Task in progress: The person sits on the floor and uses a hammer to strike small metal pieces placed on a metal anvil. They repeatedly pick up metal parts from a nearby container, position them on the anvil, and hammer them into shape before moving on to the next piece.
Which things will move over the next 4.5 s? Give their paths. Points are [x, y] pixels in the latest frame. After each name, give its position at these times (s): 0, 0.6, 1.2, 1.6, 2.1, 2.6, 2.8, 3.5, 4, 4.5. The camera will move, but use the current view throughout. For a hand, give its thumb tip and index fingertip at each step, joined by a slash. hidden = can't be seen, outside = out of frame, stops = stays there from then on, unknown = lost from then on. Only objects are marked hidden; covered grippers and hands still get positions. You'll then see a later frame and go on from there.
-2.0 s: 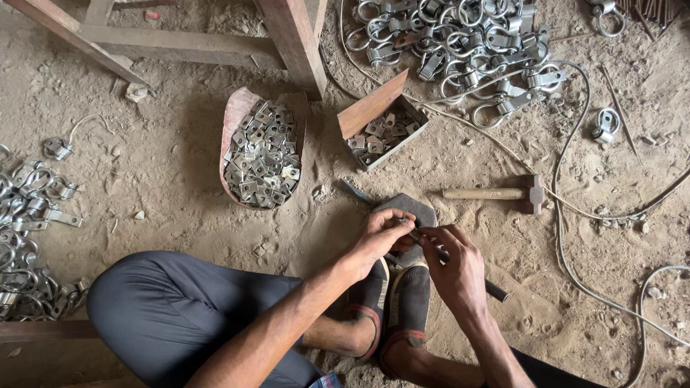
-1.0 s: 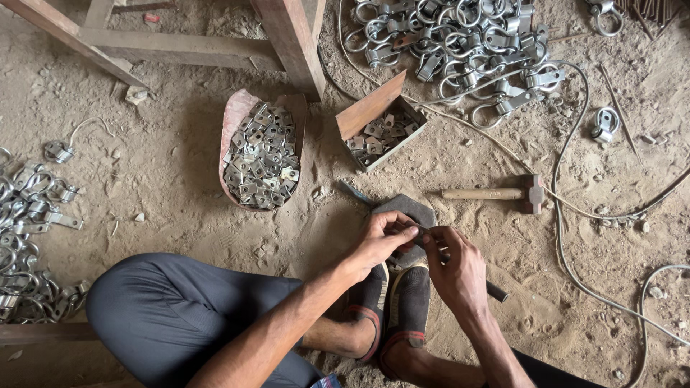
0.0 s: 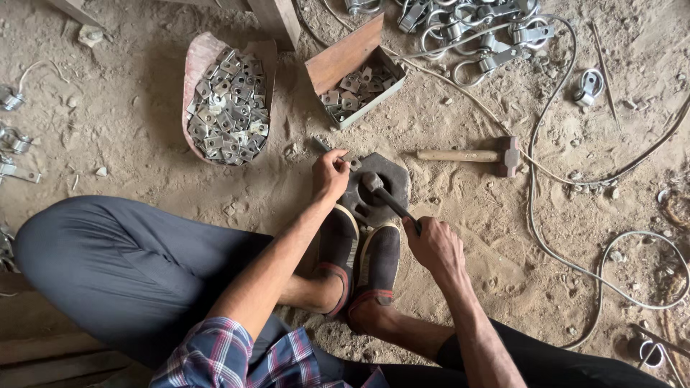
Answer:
ball-peen hammer with dark handle: [395, 206] [403, 196] [402, 179] [389, 185] [396, 196] [393, 192] [391, 188] [396, 176] [382, 188] [378, 191]
left hand: [348, 164]/[347, 153] [354, 166]/[349, 155] [330, 166]/[336, 147] [323, 158]/[316, 141] [371, 184]/[368, 168] [354, 230]/[355, 207] [336, 250]/[343, 232] [346, 245]/[350, 222] [347, 245]/[351, 222] [347, 255]/[355, 227]
right hand: [406, 221]/[421, 243] [418, 214]/[422, 232] [413, 200]/[418, 216] [394, 205]/[405, 218] [396, 210]/[406, 217] [400, 215]/[412, 222] [398, 211]/[411, 221] [407, 197]/[408, 211] [393, 209]/[406, 223] [396, 223]/[393, 204]

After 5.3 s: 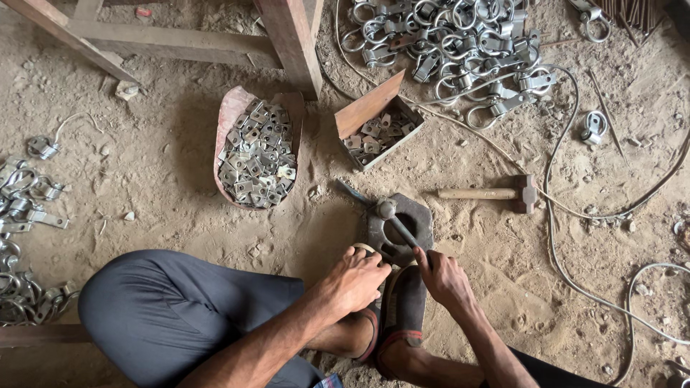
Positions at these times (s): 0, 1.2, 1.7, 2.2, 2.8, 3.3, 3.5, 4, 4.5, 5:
ball-peen hammer with dark handle: [404, 233] [402, 232] [407, 233] [405, 234] [404, 233] [402, 233] [406, 230] [417, 218] [412, 225] [414, 224]
right hand: [420, 263]/[421, 247] [427, 263]/[418, 243] [429, 263]/[422, 244] [427, 265]/[420, 246] [425, 264]/[420, 246] [418, 260]/[419, 246] [420, 251]/[431, 262] [434, 238]/[433, 258] [426, 241]/[434, 267] [427, 242]/[432, 265]

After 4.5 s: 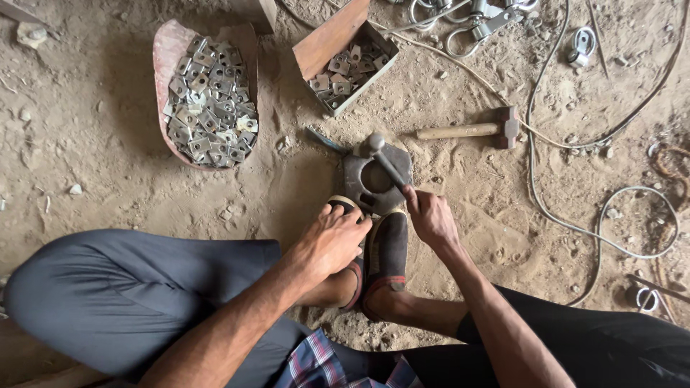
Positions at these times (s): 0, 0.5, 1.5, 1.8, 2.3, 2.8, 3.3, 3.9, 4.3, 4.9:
ball-peen hammer with dark handle: [391, 170] [393, 169] [393, 173] [393, 172] [390, 173] [392, 174] [391, 173] [407, 166] [401, 175] [395, 170]
right hand: [406, 187]/[415, 213] [407, 188]/[413, 211] [404, 197]/[421, 205] [404, 197]/[415, 214] [401, 203]/[413, 205] [406, 203]/[413, 196] [406, 201]/[410, 193] [421, 186]/[432, 212] [416, 195]/[429, 219] [413, 191]/[429, 214]

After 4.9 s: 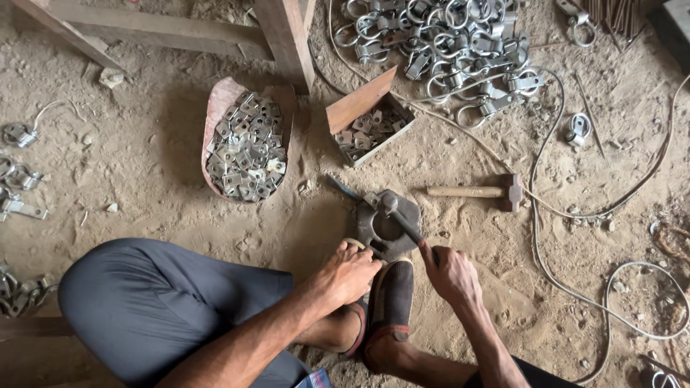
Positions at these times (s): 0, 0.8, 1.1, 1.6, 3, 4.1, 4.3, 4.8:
ball-peen hammer with dark handle: [405, 225] [393, 234] [406, 216] [394, 228] [396, 231] [411, 229] [409, 226] [404, 229]
left hand: [367, 287]/[375, 265] [364, 288]/[371, 271] [365, 286]/[371, 272] [366, 291]/[372, 270] [363, 295]/[370, 272] [359, 252]/[361, 225] [376, 218]/[370, 184] [376, 208]/[376, 193]
right hand: [421, 246]/[434, 271] [402, 256]/[415, 270] [419, 240]/[423, 268] [406, 252]/[422, 255] [401, 261]/[424, 261] [423, 247]/[434, 268] [421, 249]/[423, 269] [418, 264]/[417, 244]

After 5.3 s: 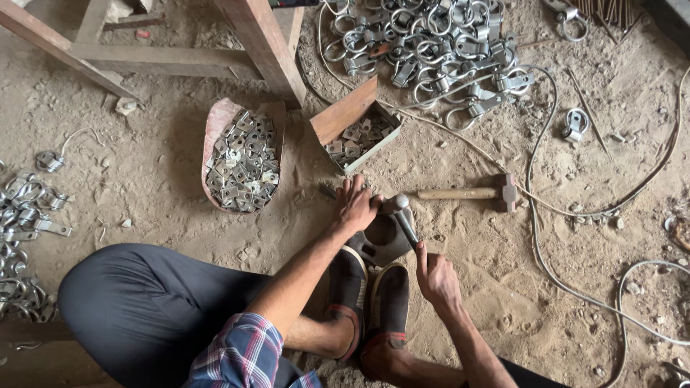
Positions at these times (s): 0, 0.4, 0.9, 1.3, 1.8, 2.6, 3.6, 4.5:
ball-peen hammer with dark handle: [406, 226] [407, 226] [410, 230] [409, 230] [410, 230] [409, 224] [410, 224] [408, 211]
small metal plate with hole: hidden hidden hidden hidden [362, 189] [363, 213] [369, 208] [363, 204]
left hand: [380, 199]/[365, 198] [377, 203]/[364, 193] [365, 195]/[360, 190] [359, 191]/[358, 188] [370, 192]/[365, 193] [377, 221]/[352, 203] [382, 220]/[361, 194] [356, 279]/[360, 251]
right hand: [416, 254]/[420, 245] [422, 257]/[424, 241] [429, 255]/[432, 273] [423, 250]/[425, 265] [426, 254]/[429, 270] [423, 243]/[429, 268] [428, 254]/[427, 235] [423, 228]/[429, 255]

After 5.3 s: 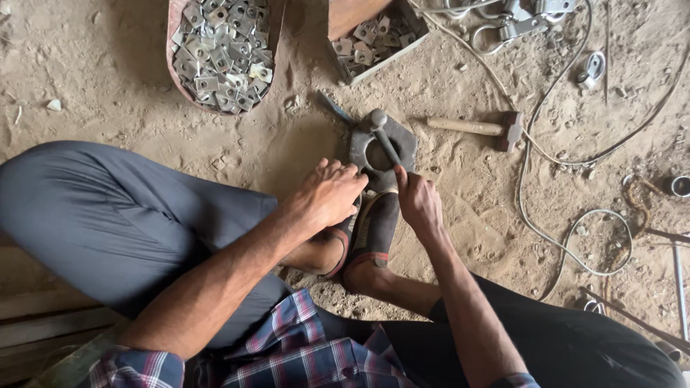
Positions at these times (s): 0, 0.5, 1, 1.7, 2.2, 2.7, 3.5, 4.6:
ball-peen hammer with dark handle: [388, 148] [423, 137] [391, 146] [397, 149] [401, 144] [401, 154] [405, 156] [424, 165]
left hand: [354, 212]/[360, 180] [363, 211]/[367, 181] [360, 212]/[365, 187] [357, 212]/[363, 188] [360, 218]/[366, 192] [358, 215]/[364, 189] [371, 124]/[370, 105] [384, 143]/[375, 120]
right hand: [397, 172]/[403, 193] [428, 162]/[417, 181] [396, 176]/[406, 181] [409, 175]/[413, 182] [416, 164]/[413, 189] [413, 175]/[418, 188] [414, 176]/[419, 194] [438, 186]/[432, 203]

